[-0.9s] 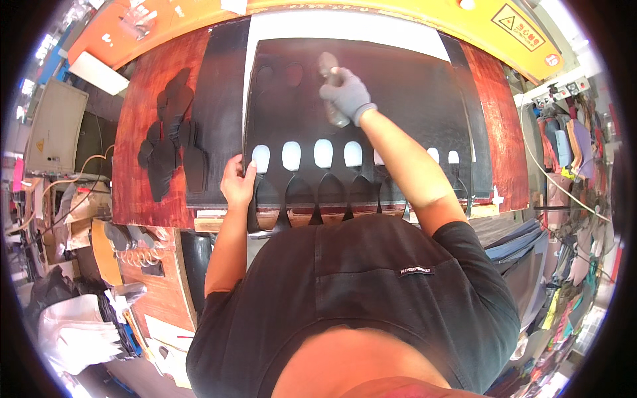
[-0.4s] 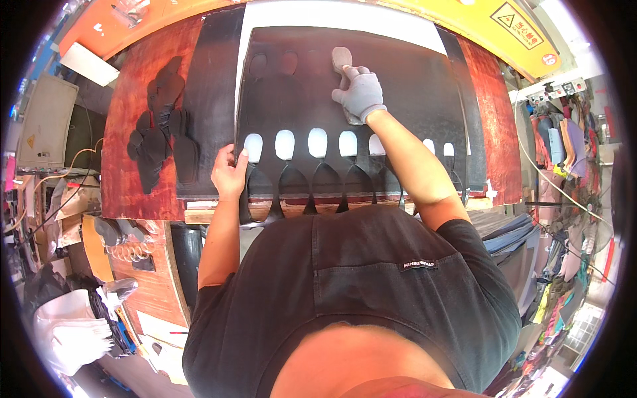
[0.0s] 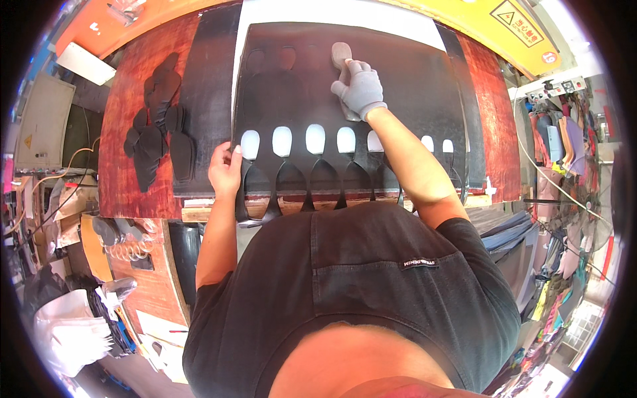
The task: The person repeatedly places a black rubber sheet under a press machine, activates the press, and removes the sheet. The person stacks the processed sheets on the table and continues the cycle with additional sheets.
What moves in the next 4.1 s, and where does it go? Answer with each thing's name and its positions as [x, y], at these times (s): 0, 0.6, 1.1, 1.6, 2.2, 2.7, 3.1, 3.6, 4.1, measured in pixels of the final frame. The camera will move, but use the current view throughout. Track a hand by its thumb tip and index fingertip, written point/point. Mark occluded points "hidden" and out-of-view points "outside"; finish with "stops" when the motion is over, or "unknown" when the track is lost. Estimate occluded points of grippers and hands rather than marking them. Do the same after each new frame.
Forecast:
metal insole-shaped cutting die: [346, 82] [332, 38] [332, 38] [332, 38] [332, 38] [332, 38] [332, 38] [359, 36] [355, 34]
black rubber sheet with cutouts: [340, 122] [347, 77] [341, 37] [357, 35] [358, 29] [346, 38] stops
red wooden sliding press table: [314, 124] [323, 80] [327, 39] [350, 35] [350, 27] [327, 45] stops
left hand: [239, 148]/[229, 144] [229, 135]/[223, 150] [228, 45]/[223, 58] [222, 25]/[214, 39] [228, 29]/[220, 42] [230, 78]/[222, 89] [251, 46]/[242, 36] stops
right hand: [335, 85]/[350, 62] [457, 140]/[461, 140] [464, 11]/[461, 13] [427, 43]/[429, 50] [430, 49]/[432, 57] [453, 105]/[454, 110] [355, 18]/[365, 11] stops

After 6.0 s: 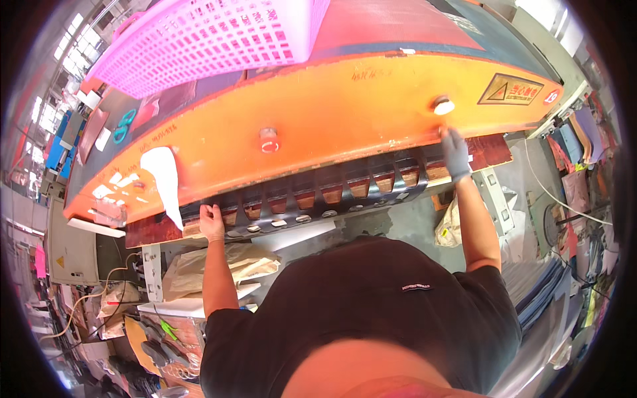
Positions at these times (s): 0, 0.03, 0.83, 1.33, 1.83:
metal insole-shaped cutting die: hidden hidden hidden [332, 178] [340, 220]
black rubber sheet with cutouts: [320, 194] [320, 193] [319, 187] [334, 225] [335, 268]
red wooden sliding press table: [311, 191] [311, 190] [309, 186] [324, 229] [326, 282]
left hand: [214, 205]/[212, 214] [214, 205]/[212, 214] [214, 209]/[211, 216] [229, 291]/[227, 297] [238, 313]/[218, 305]
right hand: [444, 129]/[439, 131] [440, 138]/[438, 140] [423, 165]/[428, 169] [455, 240]/[457, 241] [340, 257]/[350, 224]

